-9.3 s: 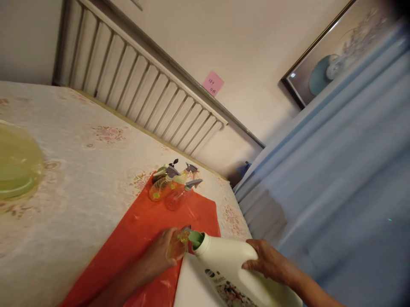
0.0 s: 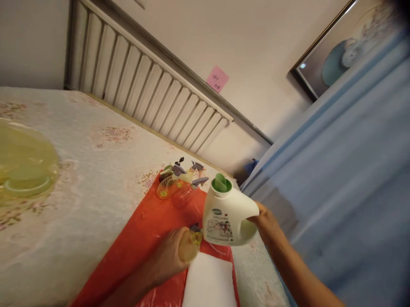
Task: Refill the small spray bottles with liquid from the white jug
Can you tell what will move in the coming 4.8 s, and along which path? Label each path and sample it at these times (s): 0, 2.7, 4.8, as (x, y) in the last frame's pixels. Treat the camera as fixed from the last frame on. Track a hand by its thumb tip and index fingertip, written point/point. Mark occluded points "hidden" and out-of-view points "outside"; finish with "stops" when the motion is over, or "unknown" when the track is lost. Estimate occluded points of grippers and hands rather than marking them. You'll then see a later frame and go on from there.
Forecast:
white detergent jug with green spout: (227, 217) (167, 212) (167, 212)
yellow translucent spray bottle: (189, 246) (190, 258) hidden
grey and pale green spray head with tube: (195, 228) (254, 210) (213, 252)
left hand: (194, 251)/(193, 236) (186, 279)/(193, 239) unknown
right hand: (243, 214)/(242, 209) (243, 214)/(240, 206) (201, 257)/(202, 242)

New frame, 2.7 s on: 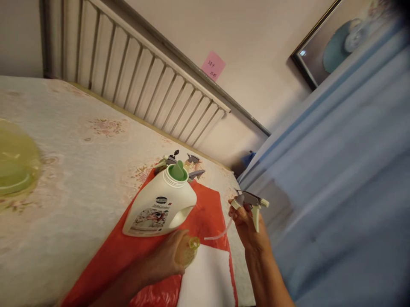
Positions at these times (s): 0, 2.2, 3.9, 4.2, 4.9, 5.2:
grey and pale green spray head with tube: (250, 201) (209, 244) (202, 238) stops
right hand: (239, 206)/(236, 198) (197, 249)/(198, 235) (191, 242)/(197, 237) (189, 243)/(195, 237) (199, 246)/(200, 233) (201, 245)/(201, 243)

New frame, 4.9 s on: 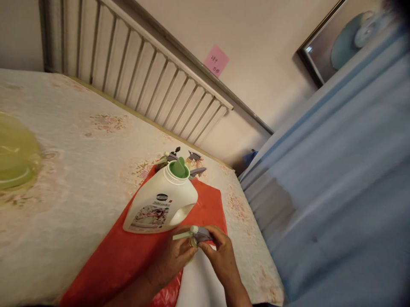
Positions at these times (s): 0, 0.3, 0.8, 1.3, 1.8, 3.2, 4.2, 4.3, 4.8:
grey and pale green spray head with tube: (201, 234) (202, 234) (203, 231) (203, 233) (204, 235) (204, 246) (201, 233) stops
right hand: (200, 244)/(201, 231) (201, 243)/(202, 241) (197, 241)/(203, 237) (211, 238)/(195, 235) (205, 237)/(197, 239) (201, 240)/(195, 241) (200, 258)/(198, 236) (202, 263)/(197, 236) (196, 249)/(192, 236)

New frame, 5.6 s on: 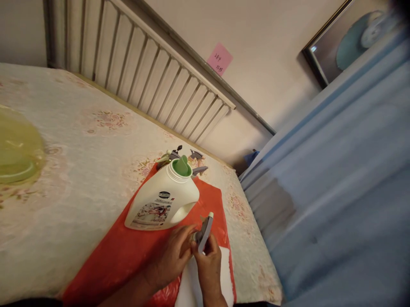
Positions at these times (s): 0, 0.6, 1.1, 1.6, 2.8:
yellow translucent spray bottle: (187, 242) (187, 242) (187, 244) (187, 245) (214, 213)
grey and pale green spray head with tube: (204, 233) (204, 231) (204, 232) (205, 230) (227, 199)
left hand: (191, 244)/(197, 227) (191, 243)/(196, 228) (185, 248)/(192, 225) (176, 240)/(182, 223) (177, 238)/(183, 230)
right hand: (193, 241)/(196, 240) (191, 240)/(193, 237) (189, 247)/(196, 235) (181, 250)/(195, 230) (212, 213)/(220, 205)

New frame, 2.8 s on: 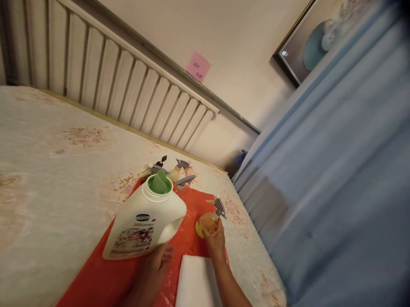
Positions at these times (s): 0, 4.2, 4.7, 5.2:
yellow translucent spray bottle: (207, 224) (212, 194) stops
grey and pale green spray head with tube: (218, 207) (221, 183) stops
pink translucent spray bottle: (183, 183) (209, 230) (195, 259) (193, 259)
left hand: (167, 262)/(173, 250) (180, 263)/(178, 240) (183, 275)/(192, 244) (185, 275)/(186, 243)
right hand: (204, 225)/(213, 215) (217, 232)/(216, 216) (213, 269)/(206, 238) (222, 240)/(213, 236)

